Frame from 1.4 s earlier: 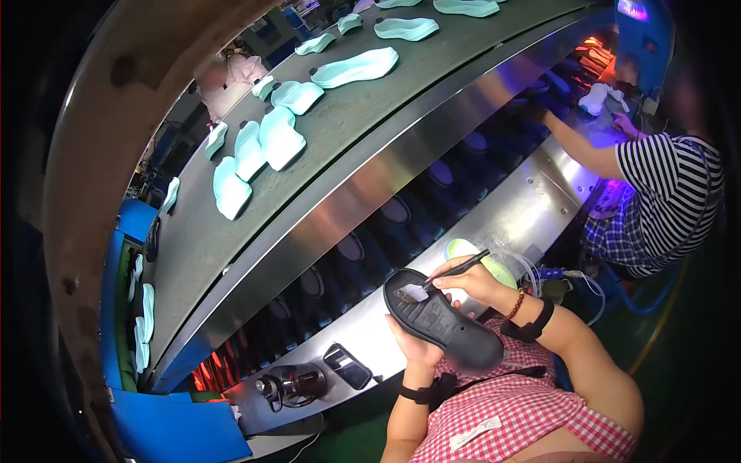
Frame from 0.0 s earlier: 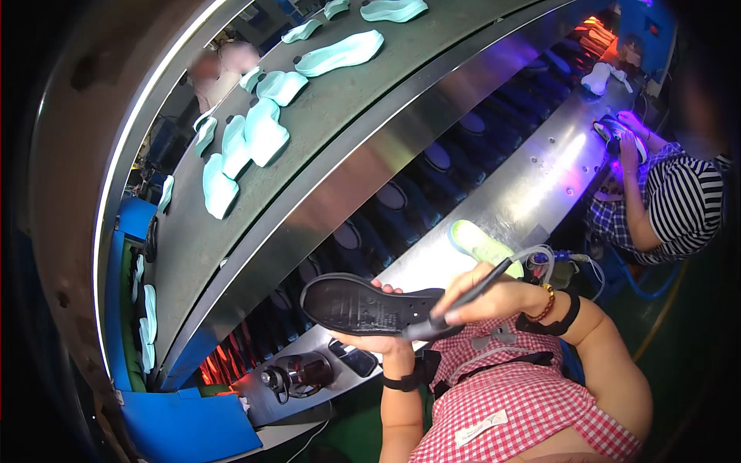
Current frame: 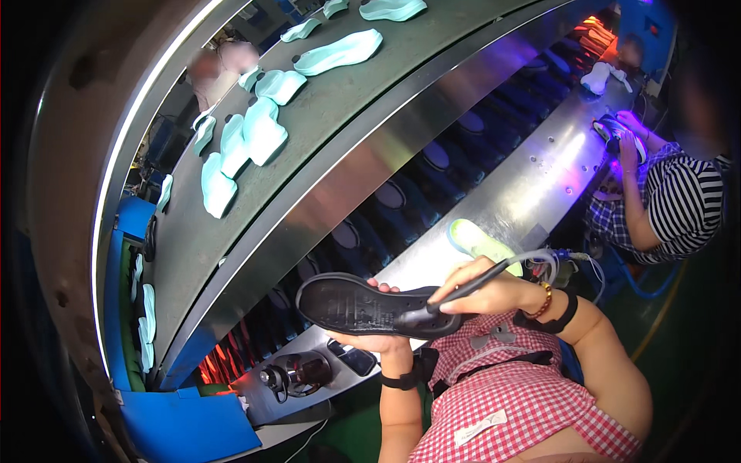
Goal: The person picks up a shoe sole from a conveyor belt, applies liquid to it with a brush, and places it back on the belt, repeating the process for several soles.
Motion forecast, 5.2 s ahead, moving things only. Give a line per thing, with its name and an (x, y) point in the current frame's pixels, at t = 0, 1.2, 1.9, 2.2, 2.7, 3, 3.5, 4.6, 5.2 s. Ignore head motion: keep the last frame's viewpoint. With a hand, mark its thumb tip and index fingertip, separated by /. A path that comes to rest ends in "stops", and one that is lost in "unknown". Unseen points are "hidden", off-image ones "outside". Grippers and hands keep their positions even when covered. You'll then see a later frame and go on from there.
black shoe sole: (377, 309) (374, 295) (415, 259) (451, 257) (466, 279) (461, 285) (442, 313) (415, 307) (396, 302)
black-handled brush with tube: (459, 293) (470, 297) (492, 306) (497, 305) (519, 293) (542, 288) (513, 283) (504, 295) (504, 280)
left hand: (328, 330)/(357, 279) (376, 320)/(376, 281) (369, 312)/(417, 276) (405, 292)/(441, 281) (417, 318)/(443, 301) (409, 334)/(433, 308) (389, 295)/(444, 265) (352, 346)/(377, 270) (337, 358)/(358, 268)
right hand: (449, 318)/(436, 310) (467, 304)/(456, 298) (482, 317)/(469, 313) (494, 322)/(477, 320) (522, 307)/(506, 306) (540, 307)/(524, 306) (508, 302)/(495, 290) (492, 319)/(481, 310) (499, 295)/(487, 289)

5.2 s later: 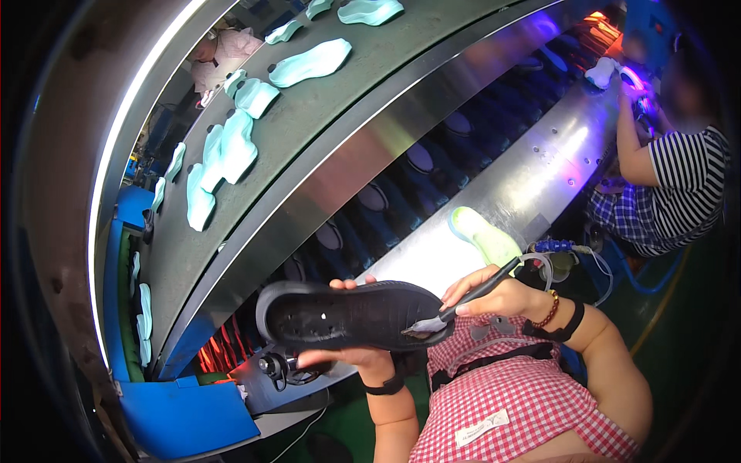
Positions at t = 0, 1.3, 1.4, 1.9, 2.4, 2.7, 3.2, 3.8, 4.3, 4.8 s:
black shoe sole: (354, 316) (373, 260) (375, 255) (461, 261) (468, 287) (464, 288) (461, 271) (429, 306) (363, 353) (152, 370)
black-handled brush with tube: (468, 299) (485, 321) (487, 303) (500, 304) (516, 292) (531, 283) (502, 287) (469, 267) (444, 320) (380, 270)
left hand: (299, 363)/(318, 283) (357, 320)/(391, 273) (360, 317)/(391, 272) (412, 282)/(446, 271) (433, 293)/(456, 292) (429, 294)/(453, 292) (422, 292)/(456, 281) (410, 334)/(444, 310) (346, 396)/(373, 363) (149, 368)/(156, 347)
right hand: (460, 313)/(449, 306) (478, 344)/(465, 339) (477, 330)/(464, 322) (500, 323)/(482, 323) (516, 305)/(500, 308) (532, 292)/(515, 296) (500, 302)/(480, 296) (461, 271)/(450, 262) (449, 324)/(435, 325) (384, 268)/(373, 264)

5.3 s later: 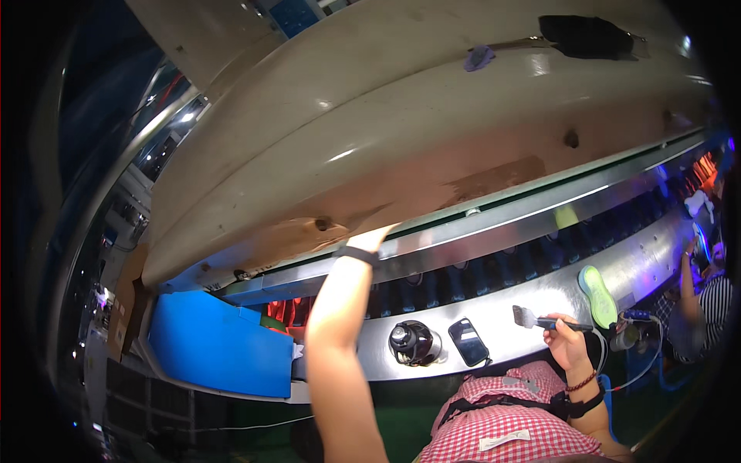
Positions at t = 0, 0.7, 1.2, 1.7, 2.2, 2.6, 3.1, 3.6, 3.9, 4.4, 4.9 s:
black-handled brush with tube: (553, 323) (527, 314) (488, 302) (498, 319) (504, 344) (506, 343) (517, 346) (539, 355) (543, 338) (515, 328) (503, 332)
light blue shoe sole: hidden (398, 331) (469, 344) (458, 341) (435, 332) (425, 327) (458, 312) (490, 340) (482, 339) (471, 344) (454, 338)
left hand: (374, 174)/(373, 166) (388, 364)/(412, 332) (429, 331)/(472, 316) (414, 331)/(449, 312) (401, 331)/(440, 305) (378, 331)/(419, 298) (428, 333)/(459, 315) (460, 339)/(478, 338) (435, 344)/(465, 344) (412, 328)/(460, 304) (392, 329)/(434, 302)
right hand: (557, 322)/(550, 315) (527, 320)/(520, 308) (477, 308)/(473, 300) (485, 332)/(479, 323) (492, 362)/(481, 356) (499, 355)/(489, 347) (505, 363)/(494, 356) (532, 367)/(516, 368) (534, 354)/(520, 349) (504, 341)/(498, 332) (491, 346)/(485, 335)

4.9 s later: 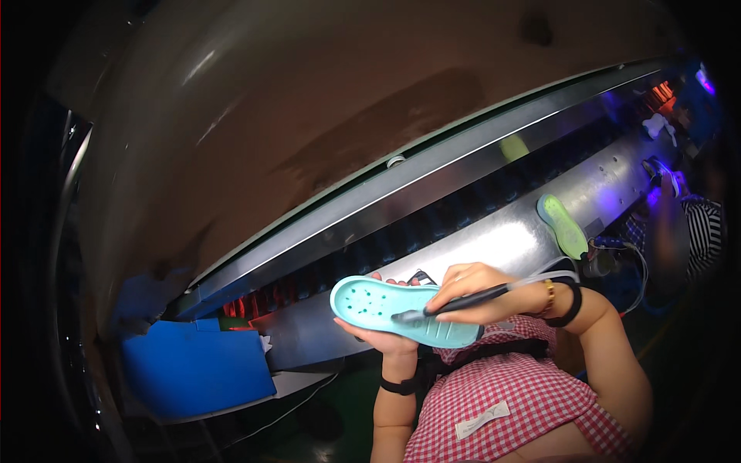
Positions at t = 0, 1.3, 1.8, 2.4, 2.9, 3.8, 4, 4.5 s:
black-handled brush with tube: (456, 304) (464, 325) (469, 300) (510, 321) (529, 303) (524, 272) (506, 266) (519, 264)
light blue shoe sole: (405, 313) (367, 283) (382, 266) (454, 282) (457, 298) (342, 306) hidden hidden
left hand: (335, 318)/(372, 277) (343, 310)/(366, 272) (350, 306)/(383, 266) (415, 286)/(442, 281) (428, 297)/(449, 296) (304, 339)/(331, 305) (184, 274)/(200, 251) (190, 201)/(204, 197)
right hand: (446, 323)/(435, 313) (450, 342)/(436, 332) (457, 318)/(445, 307) (505, 331)/(486, 335) (528, 307)/(506, 315) (531, 276)/(515, 270) (516, 264)/(502, 261) (525, 261)/(514, 258)

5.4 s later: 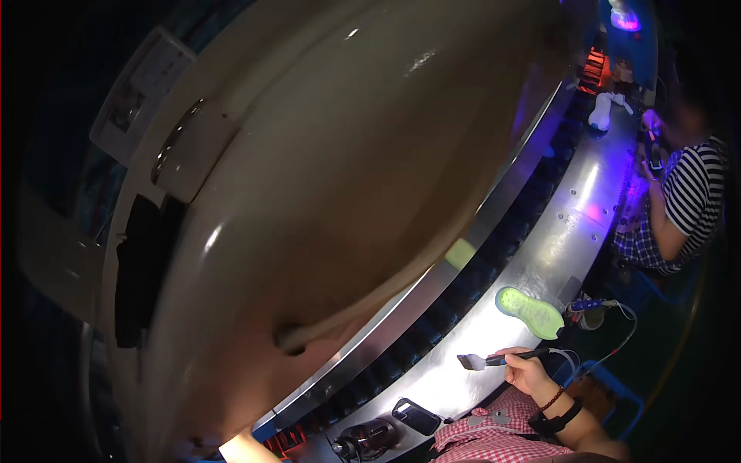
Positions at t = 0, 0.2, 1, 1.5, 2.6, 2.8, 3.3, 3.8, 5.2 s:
black-handled brush with tube: (505, 359) (506, 357) (495, 360) (442, 367) (437, 432) (441, 425) (443, 417) (450, 446) (435, 456)
light blue shoe sole: hidden hidden (343, 438) (423, 403) (383, 409) (370, 414) (357, 420) (401, 392) (387, 424)
left hand: (280, 259)/(278, 261) (298, 265)/(291, 268) (339, 462)/(355, 428) (374, 397)/(413, 374) (349, 417)/(377, 385) (333, 429)/(359, 394) (318, 433)/(345, 393) (369, 413)/(401, 395) (342, 431)/(368, 400)
right hand: (508, 359)/(500, 355) (510, 355)/(501, 351) (495, 368)/(490, 358) (436, 376)/(429, 368) (432, 439)/(420, 432) (435, 439)/(424, 432) (439, 431)/(428, 424) (446, 460)/(433, 454) (432, 456)/(423, 452)

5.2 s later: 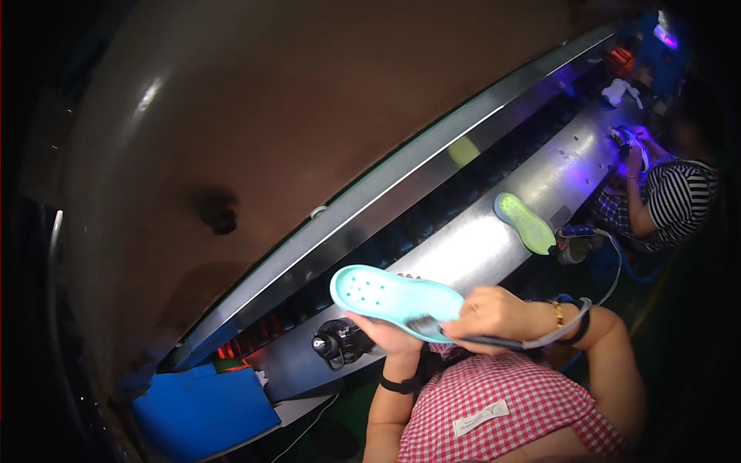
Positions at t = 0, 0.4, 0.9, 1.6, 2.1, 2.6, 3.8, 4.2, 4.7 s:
black-handled brush with tube: (469, 337) (477, 347) (485, 328) (474, 341) (483, 350) (499, 340) (550, 254) (533, 237) (499, 256)
light blue shoe sole: (401, 303) (395, 310) (374, 312) (377, 285) (408, 279) (449, 322) (382, 321) hidden hidden
left hand: (346, 312)/(383, 271) (341, 319)/(387, 272) (313, 330)/(355, 275) (353, 322)/(378, 282) (367, 305)/(403, 281) (421, 318)/(443, 312) (341, 353)/(361, 327) (195, 338)/(202, 313) (280, 264)/(257, 244)
right hand: (464, 338)/(456, 331) (468, 355)/(455, 346) (481, 340)/(467, 332) (464, 350)/(451, 342) (477, 363)/(464, 357) (501, 343)/(481, 345) (554, 261)/(548, 203) (533, 243)/(531, 205) (498, 262)/(491, 254)

